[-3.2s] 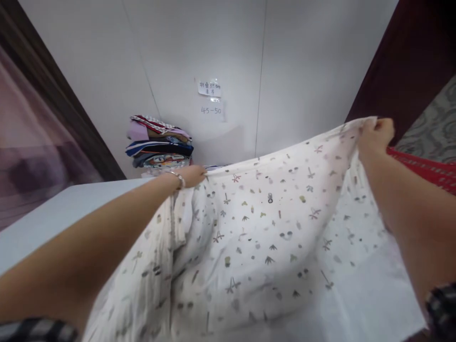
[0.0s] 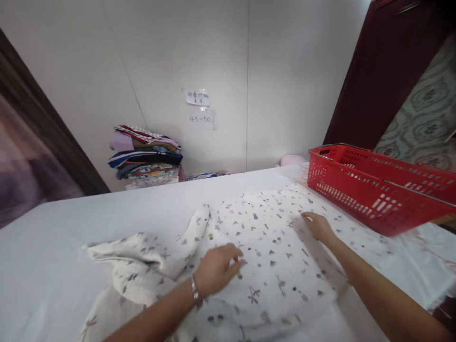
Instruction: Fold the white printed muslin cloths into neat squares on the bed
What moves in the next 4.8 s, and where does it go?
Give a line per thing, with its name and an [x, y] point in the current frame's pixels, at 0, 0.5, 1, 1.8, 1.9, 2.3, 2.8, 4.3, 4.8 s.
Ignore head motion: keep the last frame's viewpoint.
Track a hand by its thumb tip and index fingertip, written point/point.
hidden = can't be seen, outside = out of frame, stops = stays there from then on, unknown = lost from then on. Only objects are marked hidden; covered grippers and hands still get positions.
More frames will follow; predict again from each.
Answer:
white printed muslin cloth: [239, 261] [238, 252] stops
left hand: [241, 262]/[242, 260] [226, 204]/[227, 206] [226, 205]/[226, 204] [224, 201]/[225, 197] [224, 201]/[226, 195] [236, 208]/[232, 200] unknown
right hand: [305, 217]/[300, 215] [261, 195]/[257, 195] [260, 196]/[259, 196] [257, 191]/[256, 191] [257, 192]/[256, 189] [254, 196]/[256, 191] [270, 194]/[274, 190] [330, 217]/[339, 215] [284, 199]/[281, 199]

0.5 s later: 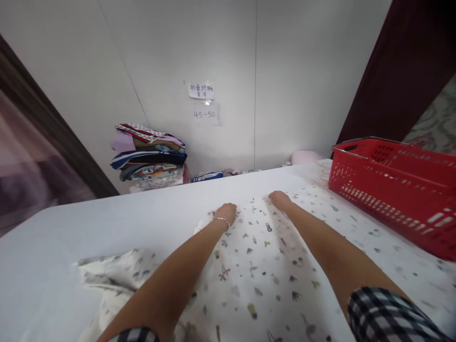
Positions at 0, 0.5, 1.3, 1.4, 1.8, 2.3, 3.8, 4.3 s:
left hand: [234, 211]/[235, 213] [235, 211]/[234, 210] [232, 207]/[233, 202] [232, 207]/[234, 200] [246, 215]/[241, 205] unknown
right hand: [274, 199]/[269, 199] [273, 200]/[271, 200] [269, 195]/[267, 194] [269, 195]/[267, 192] [266, 201]/[268, 195] [284, 198]/[289, 193] [362, 229]/[372, 226] [303, 205]/[298, 204]

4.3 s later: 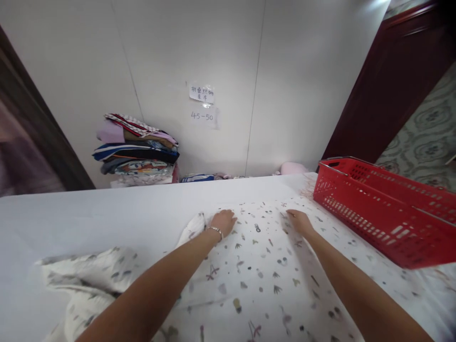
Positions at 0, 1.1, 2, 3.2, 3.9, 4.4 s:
white printed muslin cloth: [239, 274] [238, 267] [238, 290] outside outside outside
left hand: [236, 218]/[235, 218] [226, 207]/[229, 207] [228, 289]/[232, 267] outside outside outside
right hand: [291, 213]/[286, 212] [268, 202]/[266, 203] [278, 232]/[279, 223] [243, 272]/[243, 253] outside outside

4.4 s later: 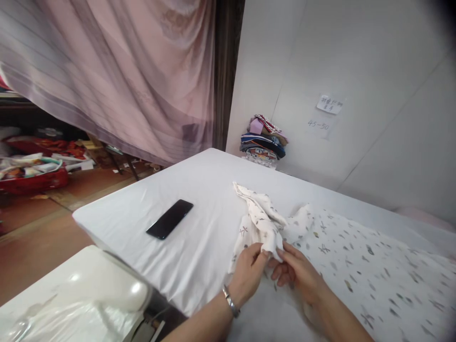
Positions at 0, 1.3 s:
white printed muslin cloth: [313, 252] [271, 241]
left hand: [268, 250]/[271, 262] [207, 226]/[211, 223]
right hand: [277, 248]/[270, 246] [239, 189]/[240, 186]

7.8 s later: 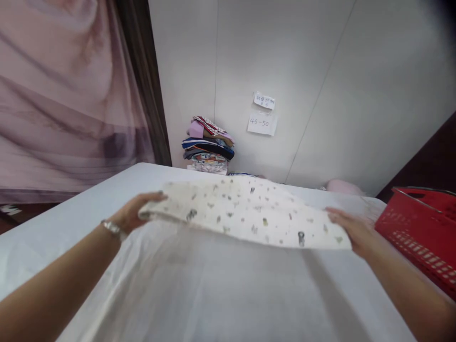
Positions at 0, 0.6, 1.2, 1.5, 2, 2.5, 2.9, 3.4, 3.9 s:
white printed muslin cloth: [246, 211] [245, 258] [230, 254] [235, 254] [244, 251] [254, 242] [246, 249] [247, 250] [248, 254]
left hand: [168, 199]/[170, 198] [150, 289]/[151, 286] [257, 304]/[259, 280] outside/[339, 313] [313, 275]/[311, 281] [343, 263]/[344, 256] [342, 303]/[347, 300] [340, 309]/[352, 310] [324, 309]/[339, 300]
right hand: [329, 219]/[327, 211] [328, 285]/[323, 275] [337, 277]/[330, 265] [349, 283]/[337, 268] [350, 293]/[340, 268] [355, 296]/[343, 266] [355, 298]/[342, 267] [357, 282]/[343, 267] [354, 294]/[343, 270]

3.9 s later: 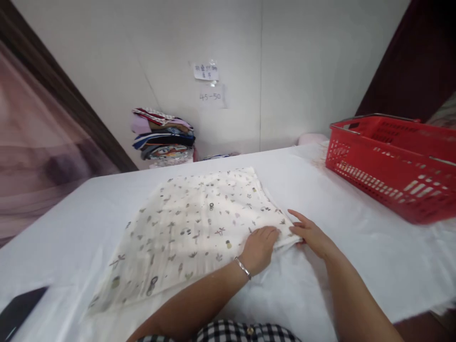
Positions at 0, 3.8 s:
white printed muslin cloth: [199, 228] [194, 215]
left hand: [268, 246]/[279, 235] [95, 292]/[119, 269]
right hand: [289, 227]/[287, 211] [282, 211]/[282, 207]

